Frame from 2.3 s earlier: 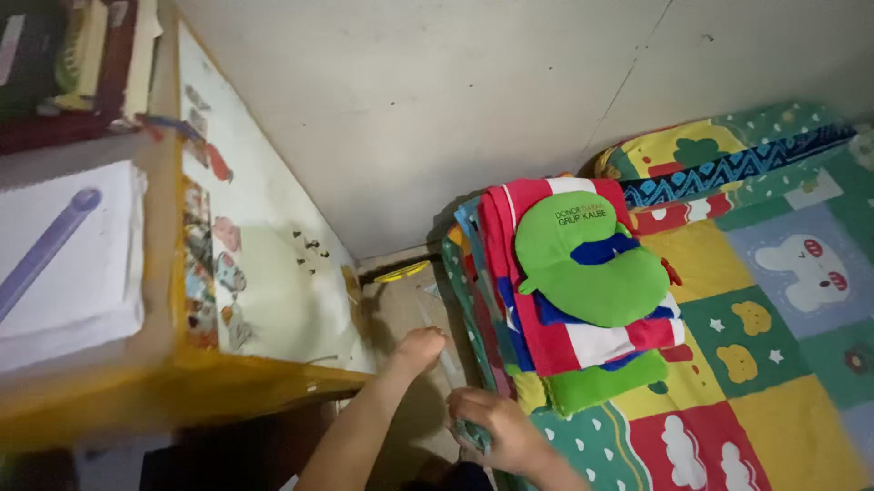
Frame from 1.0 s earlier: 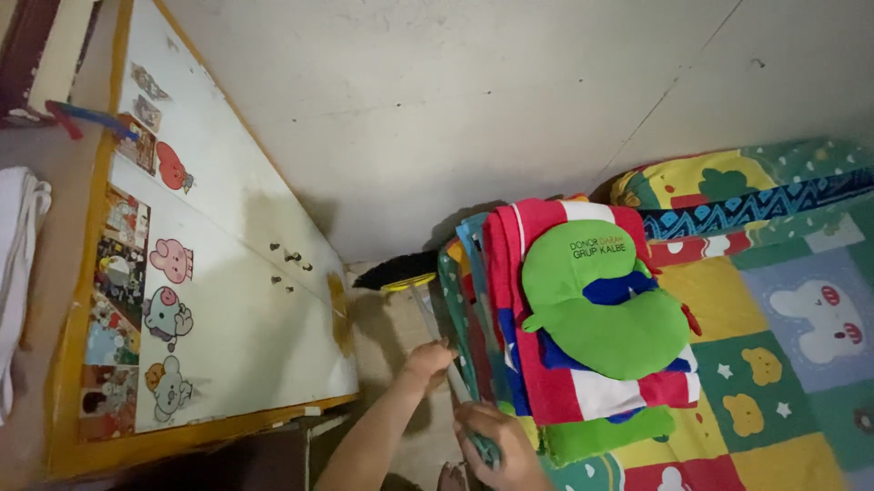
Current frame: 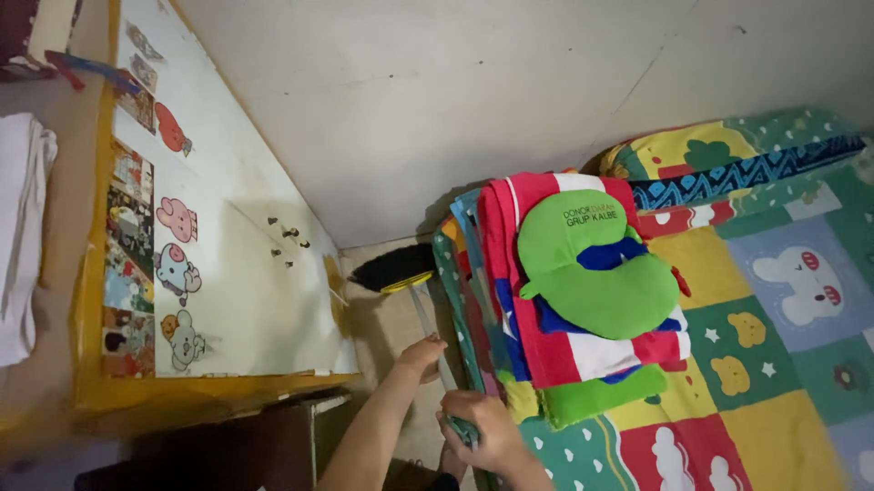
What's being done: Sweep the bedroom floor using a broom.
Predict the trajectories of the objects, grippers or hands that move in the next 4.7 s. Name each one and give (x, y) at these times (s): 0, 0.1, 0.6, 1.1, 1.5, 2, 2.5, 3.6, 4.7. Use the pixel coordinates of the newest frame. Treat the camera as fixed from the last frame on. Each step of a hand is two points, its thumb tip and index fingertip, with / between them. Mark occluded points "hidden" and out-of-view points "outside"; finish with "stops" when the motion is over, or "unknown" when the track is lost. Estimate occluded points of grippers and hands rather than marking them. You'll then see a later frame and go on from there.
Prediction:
broom with black bristles and yellow head: (425, 322) (428, 328) (433, 360) (428, 353) (438, 317) (429, 290) (429, 303) (440, 353) (437, 379)
left hand: (445, 344)/(436, 332) (445, 350)/(439, 339) (453, 375)/(447, 364) (449, 367)/(448, 363) (443, 344)/(446, 340) (423, 332)/(437, 321) (431, 341)/(438, 330) (442, 391)/(447, 385) (452, 396)/(449, 392)
right hand: (442, 423)/(450, 419) (447, 438)/(455, 433) (459, 488)/(466, 481) outside/(467, 481) (473, 451)/(474, 441) (461, 413)/(458, 397) (458, 397)/(459, 385) (459, 478)/(472, 476) outside

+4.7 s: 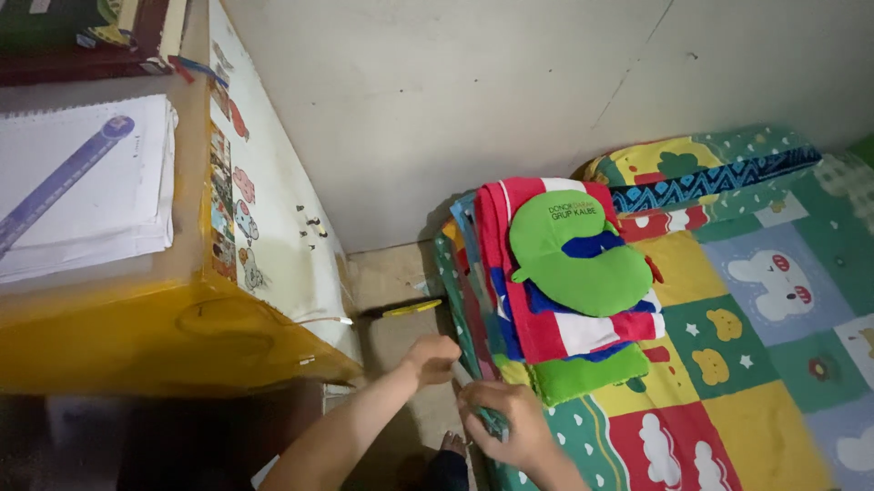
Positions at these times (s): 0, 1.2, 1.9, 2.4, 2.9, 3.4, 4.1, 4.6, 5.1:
broom with black bristles and yellow head: (432, 333) (421, 278) (425, 304) (431, 339) (447, 380) (462, 425) (478, 478) (477, 417) (446, 319)
left hand: (447, 361)/(444, 358) (428, 323)/(431, 318) (439, 350)/(440, 342) (444, 386)/(451, 373) (456, 421)/(461, 411) (464, 460)/(470, 445) outside/(493, 489) (493, 448)/(502, 440) (466, 369)/(472, 362)
right hand: (469, 414)/(467, 406) (445, 335)/(444, 327) (440, 382)/(444, 375) (453, 429)/(457, 421) outside outside outside outside (527, 448)/(524, 418)

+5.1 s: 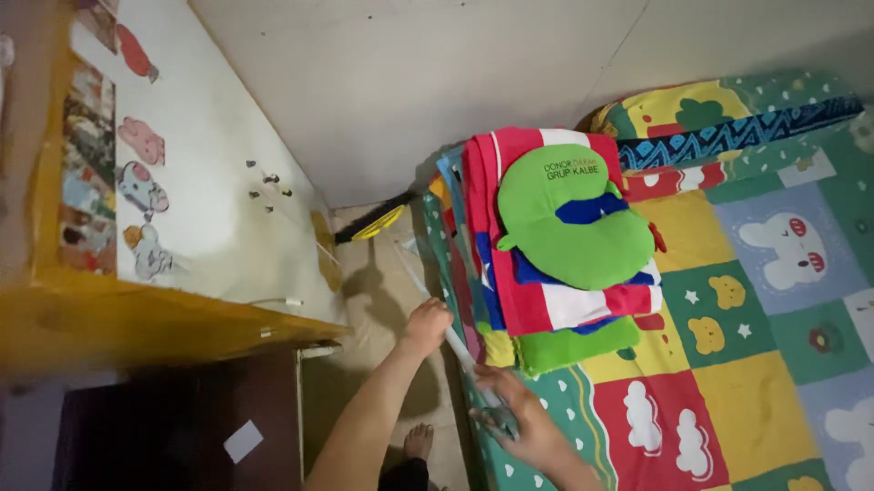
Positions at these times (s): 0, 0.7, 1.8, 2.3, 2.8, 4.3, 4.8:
broom with black bristles and yellow head: (414, 280) (407, 273) (428, 357) (442, 389) (445, 411) (420, 335) (420, 350)
left hand: (438, 330)/(444, 323) (437, 311)/(441, 298) (467, 382)/(466, 371) (481, 405)/(484, 398) (486, 433)/(486, 424) (440, 373)/(442, 369) (441, 381)/(434, 380)
right hand: (479, 418)/(479, 388) (472, 335)/(479, 336) (508, 444)/(519, 441) outside outside (438, 489)/(445, 475) (441, 490)/(452, 476)

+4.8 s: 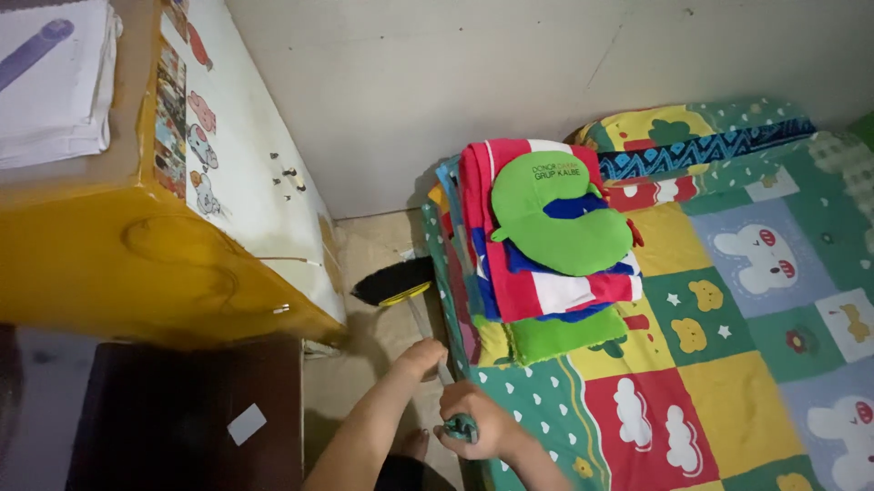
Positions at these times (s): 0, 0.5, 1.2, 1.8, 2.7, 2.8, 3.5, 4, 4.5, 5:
broom with black bristles and yellow head: (419, 325) (435, 350) (452, 402) (456, 442) (418, 385) (413, 382) (422, 448) outside outside outside
left hand: (438, 364)/(432, 364) (455, 382)/(453, 382) (464, 434)/(463, 432) (473, 470)/(470, 472) (442, 415)/(445, 408) (440, 410)/(443, 406) (448, 469)/(451, 467) outside outside outside
right hand: (441, 435)/(451, 419) (467, 483)/(478, 469) outside outside outside outside outside outside outside outside

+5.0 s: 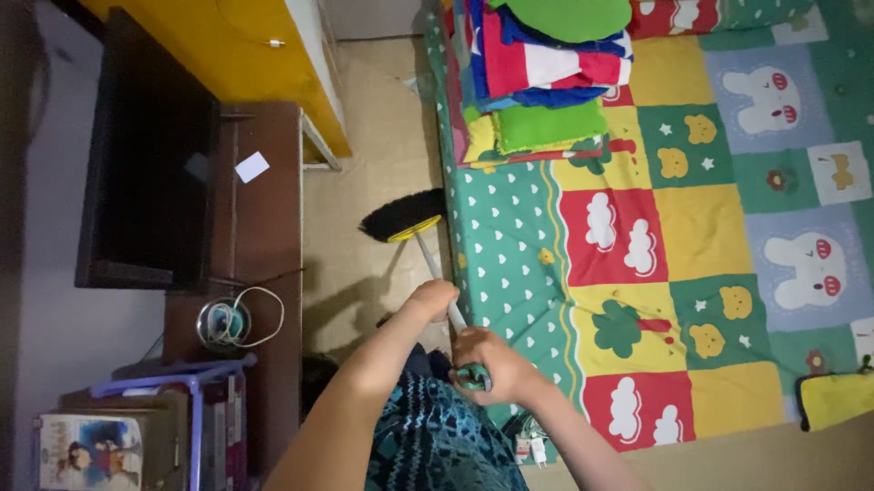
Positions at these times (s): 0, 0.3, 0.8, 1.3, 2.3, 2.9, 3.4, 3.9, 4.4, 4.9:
broom with black bristles and yellow head: (429, 259) (424, 256) (381, 196) (329, 171) (394, 224) (400, 208) (361, 171) (341, 173) (341, 183) (352, 199)
left hand: (449, 304)/(447, 302) (444, 303)/(448, 298) (428, 245)/(432, 241) (377, 225)/(383, 222) (430, 267)/(436, 267) (451, 254)/(448, 247) (403, 218)/(406, 216) (380, 216)/(384, 209) (392, 226)/(388, 218) (396, 236)/(394, 231)
right hand: (455, 386)/(459, 371) (460, 384)/(461, 369) (433, 306)/(436, 299) (385, 245)/(384, 236) (462, 307)/(455, 291) (482, 303)/(491, 295) (438, 255)/(432, 242) (395, 214)/(398, 217) (401, 218)/(403, 225) (423, 228)/(423, 233)

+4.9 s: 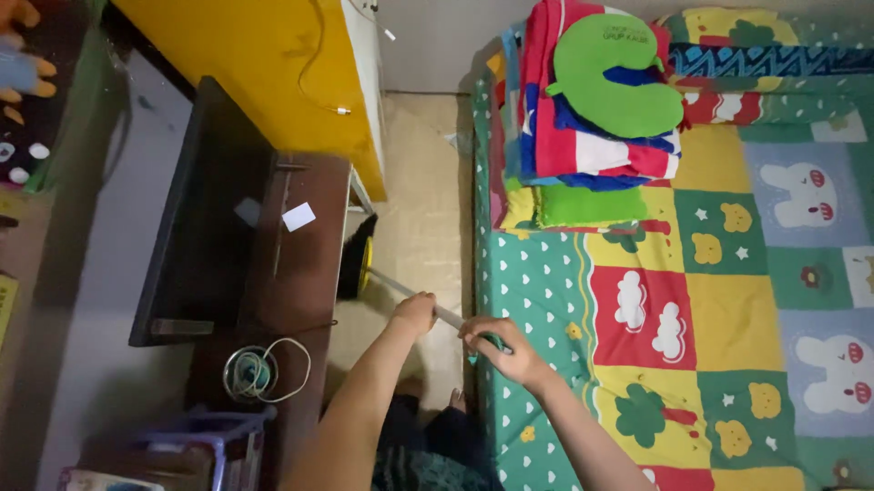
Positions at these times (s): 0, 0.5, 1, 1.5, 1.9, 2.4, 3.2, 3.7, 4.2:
broom with black bristles and yellow head: (396, 285) (418, 309) (448, 330) (453, 344) (464, 286) (460, 278) (472, 317) (480, 350) (492, 295)
left hand: (431, 317)/(428, 309) (446, 336)/(443, 325) (475, 351)/(471, 343) (481, 367)/(481, 357) (468, 326)/(472, 323) (461, 318)/(466, 317) (477, 357)/(480, 355) (489, 373)/(486, 374) (488, 340)/(493, 332)
right hand: (471, 342)/(471, 345) (497, 372)/(497, 367) (532, 395)/(534, 388) (545, 454)/(562, 442) (525, 443)/(524, 423) (491, 384)/(486, 364) (506, 446)/(507, 431) outside/(524, 483) (534, 461)/(541, 445)

